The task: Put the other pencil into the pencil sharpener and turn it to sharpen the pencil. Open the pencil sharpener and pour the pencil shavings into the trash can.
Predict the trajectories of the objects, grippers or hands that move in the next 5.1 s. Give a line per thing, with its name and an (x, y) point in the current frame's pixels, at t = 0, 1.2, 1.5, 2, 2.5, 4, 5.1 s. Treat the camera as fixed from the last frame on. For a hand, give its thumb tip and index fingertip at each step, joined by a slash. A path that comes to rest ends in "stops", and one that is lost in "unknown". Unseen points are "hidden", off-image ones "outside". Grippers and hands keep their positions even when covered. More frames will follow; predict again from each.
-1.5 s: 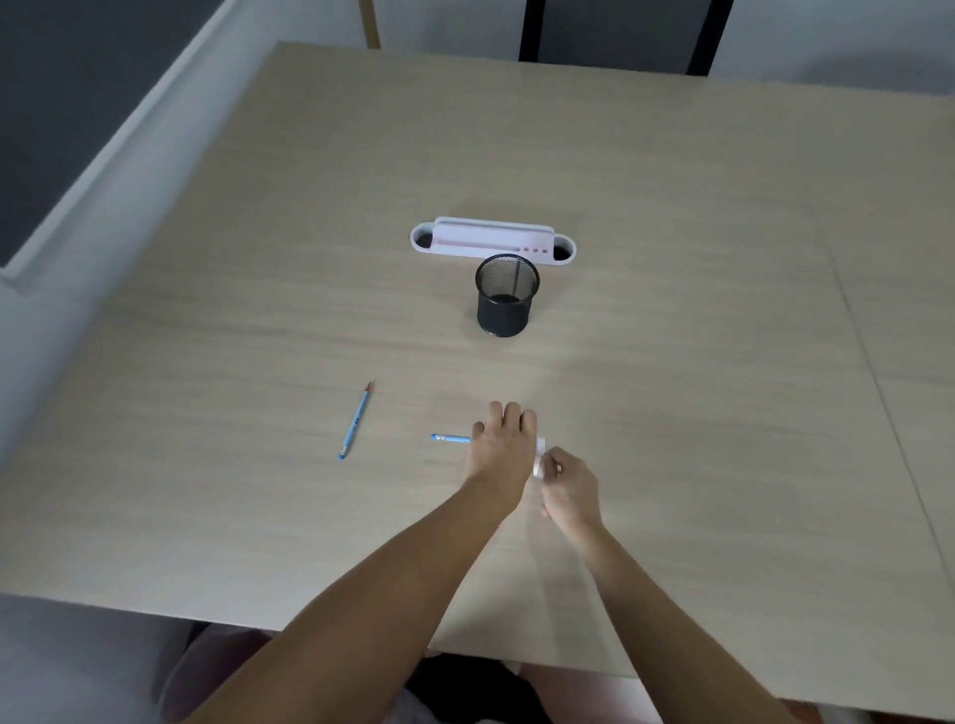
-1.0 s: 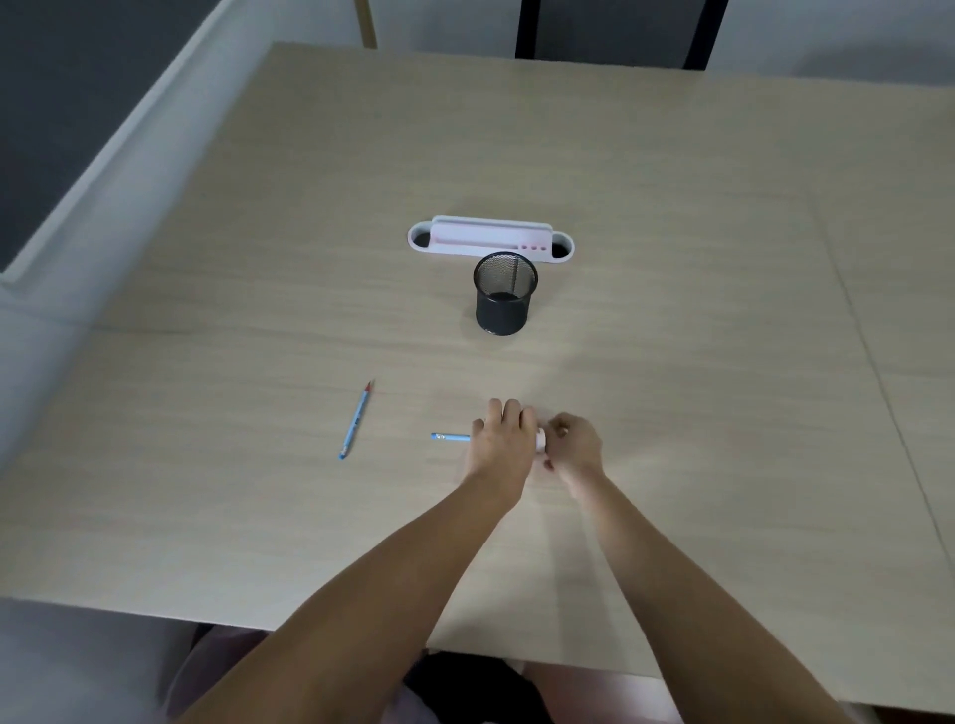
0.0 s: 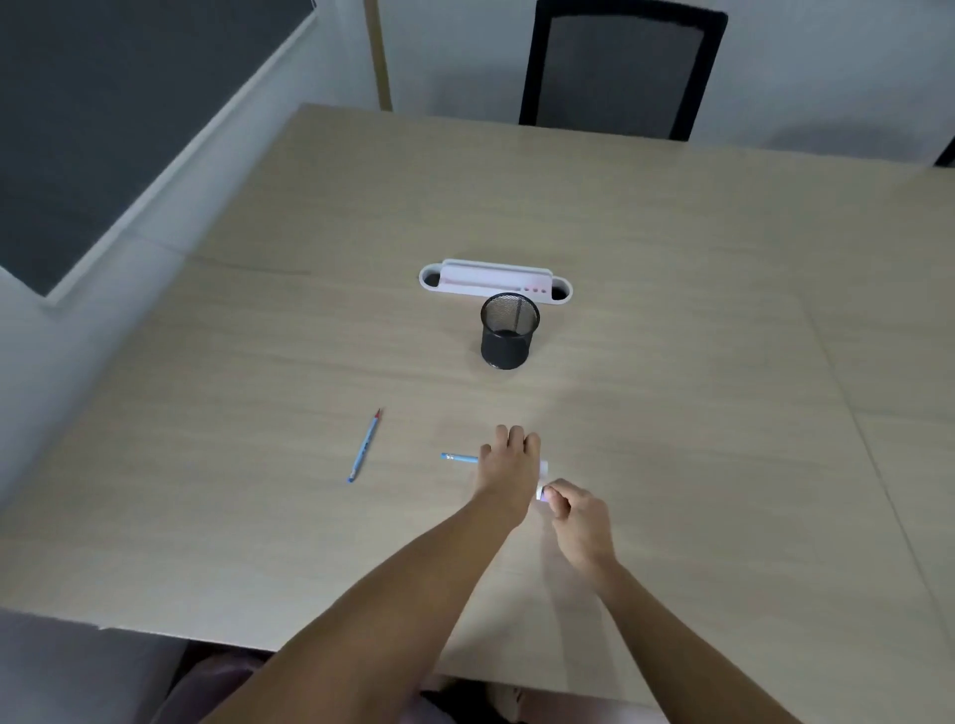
blue pencil: (467, 458) (402, 436) (380, 436) (393, 447) stops
purple crank pencil sharpener: (540, 475) (509, 468) (507, 465) (507, 465) (509, 464) hidden hidden
pink translucent shavings drawer: hidden hidden hidden hidden (487, 469) outside outside
left hand: (506, 486)/(519, 442) (385, 454)/(391, 445) (378, 449)/(374, 446) (457, 470)/(449, 434) (498, 496)/(495, 463) outside outside
right hand: (554, 498)/(542, 510) (520, 479)/(521, 458) (517, 478)/(515, 453) (517, 478)/(515, 453) (515, 479)/(521, 462) outside outside

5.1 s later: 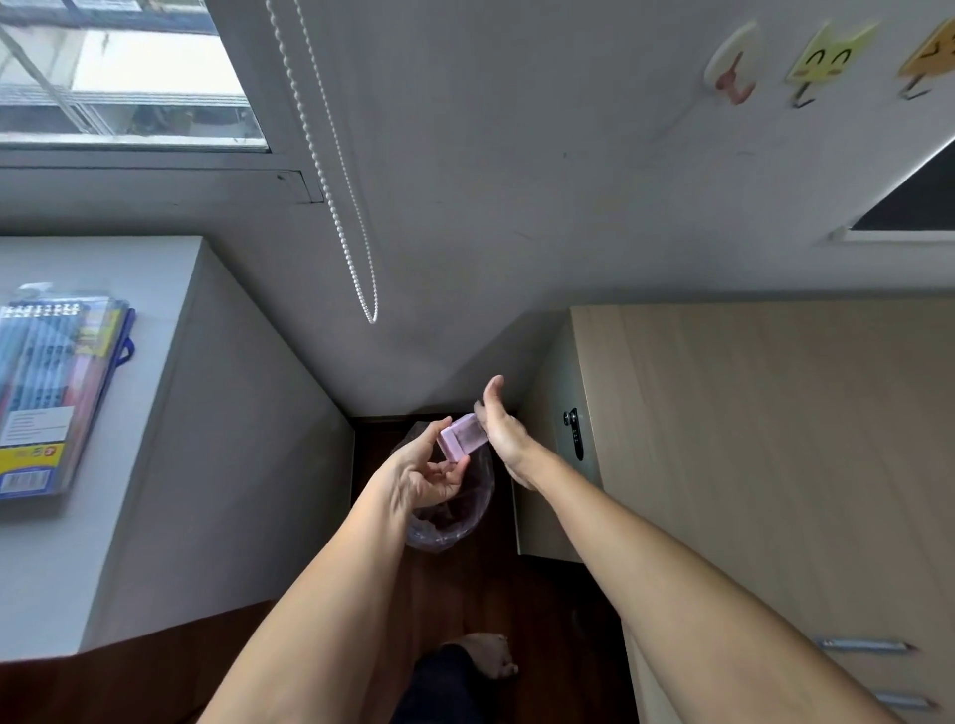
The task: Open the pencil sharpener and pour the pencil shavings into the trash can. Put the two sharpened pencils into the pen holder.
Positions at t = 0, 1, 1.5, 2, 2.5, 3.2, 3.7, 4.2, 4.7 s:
pink translucent shavings drawer: (463, 436) (457, 437) (474, 435) (462, 458) (689, 492) outside outside outside hidden
left hand: (456, 417)/(459, 454) (460, 417)/(459, 450) (465, 418)/(465, 448) (473, 450)/(456, 471) (668, 532)/(689, 478) outside outside outside (888, 662)/(869, 630)
right hand: (491, 366)/(474, 406) (513, 360)/(513, 387) (517, 367)/(496, 393) (548, 375)/(538, 392) (879, 623)/(872, 636) outside outside outside outside

